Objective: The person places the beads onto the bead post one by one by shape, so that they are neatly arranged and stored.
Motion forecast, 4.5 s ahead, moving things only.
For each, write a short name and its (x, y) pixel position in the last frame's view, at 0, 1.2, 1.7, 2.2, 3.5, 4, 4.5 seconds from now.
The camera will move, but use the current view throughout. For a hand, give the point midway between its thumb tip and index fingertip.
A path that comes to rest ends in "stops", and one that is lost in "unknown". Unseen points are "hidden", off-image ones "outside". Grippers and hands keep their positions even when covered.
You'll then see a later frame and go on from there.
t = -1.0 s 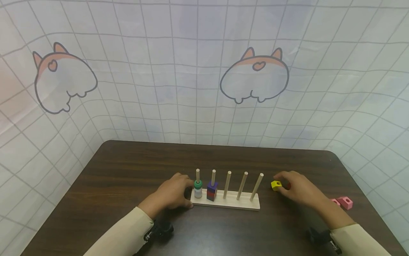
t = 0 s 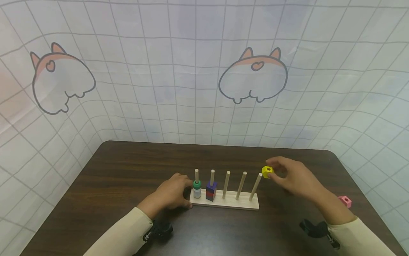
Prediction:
yellow hexagonal bead: (267, 171) (250, 163) (240, 164) (231, 167) (226, 177) (226, 184) (224, 193)
right hand: (264, 168) (249, 162) (240, 163) (231, 166) (229, 166) (235, 170) (234, 177)

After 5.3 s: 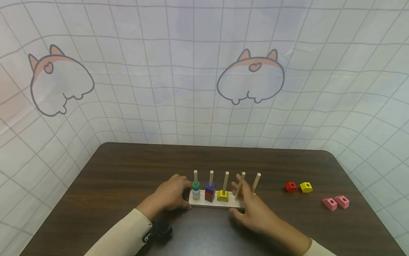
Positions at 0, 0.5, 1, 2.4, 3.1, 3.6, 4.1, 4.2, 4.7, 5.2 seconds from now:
red hexagonal bead: (291, 187) (291, 187) hidden (285, 187) (270, 182) (267, 172) (266, 164) (265, 164) (257, 161) (245, 163)
right hand: (232, 189) (246, 204) (276, 193) (281, 184) (268, 179) (267, 171) (265, 164) (265, 164) (257, 162) (247, 163)

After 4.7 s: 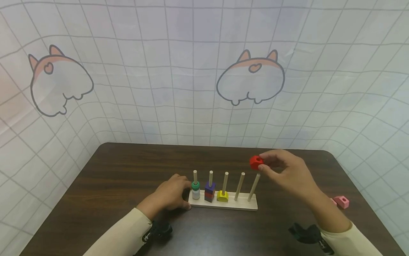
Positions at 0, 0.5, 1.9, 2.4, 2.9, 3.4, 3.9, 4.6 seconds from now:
red hexagonal bead: (256, 162) (245, 163) (225, 170) (225, 176) (223, 186) (223, 191) stops
right hand: (257, 162) (247, 164) (227, 170) (227, 170) (232, 173) (230, 178) (232, 192) (253, 205)

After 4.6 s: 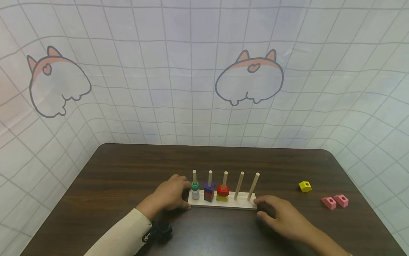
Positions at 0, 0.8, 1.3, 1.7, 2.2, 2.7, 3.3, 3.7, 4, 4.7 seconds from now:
yellow hexagonal bead: (305, 186) (305, 186) (305, 186) (305, 187) (297, 186) (280, 180) (268, 173) (264, 167) (259, 165) (245, 167)
right hand: (252, 205) (286, 186) (297, 184) (301, 184) (294, 183) (278, 176) (267, 170) (265, 166) (260, 164) (247, 166)

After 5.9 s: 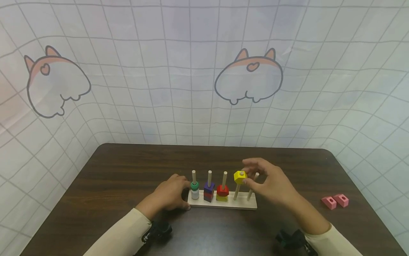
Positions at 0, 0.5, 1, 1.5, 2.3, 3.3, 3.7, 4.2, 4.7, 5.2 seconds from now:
yellow hexagonal bead: (240, 177) (237, 166) (226, 168) (224, 178) (223, 185) stops
pink trapezoid bead: (329, 203) (329, 203) (329, 203) (329, 203) (329, 203) (329, 203) (329, 203) (326, 202) (306, 199) (279, 190)
right hand: (241, 171) (240, 161) (227, 165) (228, 170) (233, 181) (301, 194) (320, 199) (319, 199) (297, 195) (276, 187)

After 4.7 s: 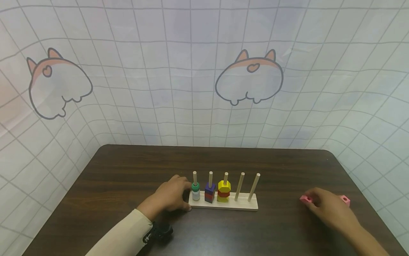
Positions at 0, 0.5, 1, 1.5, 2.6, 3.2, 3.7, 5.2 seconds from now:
pink trapezoid bead: (307, 200) (280, 190) (267, 175) (260, 165) (241, 176) (238, 190) (235, 198) (236, 198)
right hand: (298, 196) (277, 188) (266, 175) (258, 166) (240, 174) (238, 180) (237, 188) (330, 188)

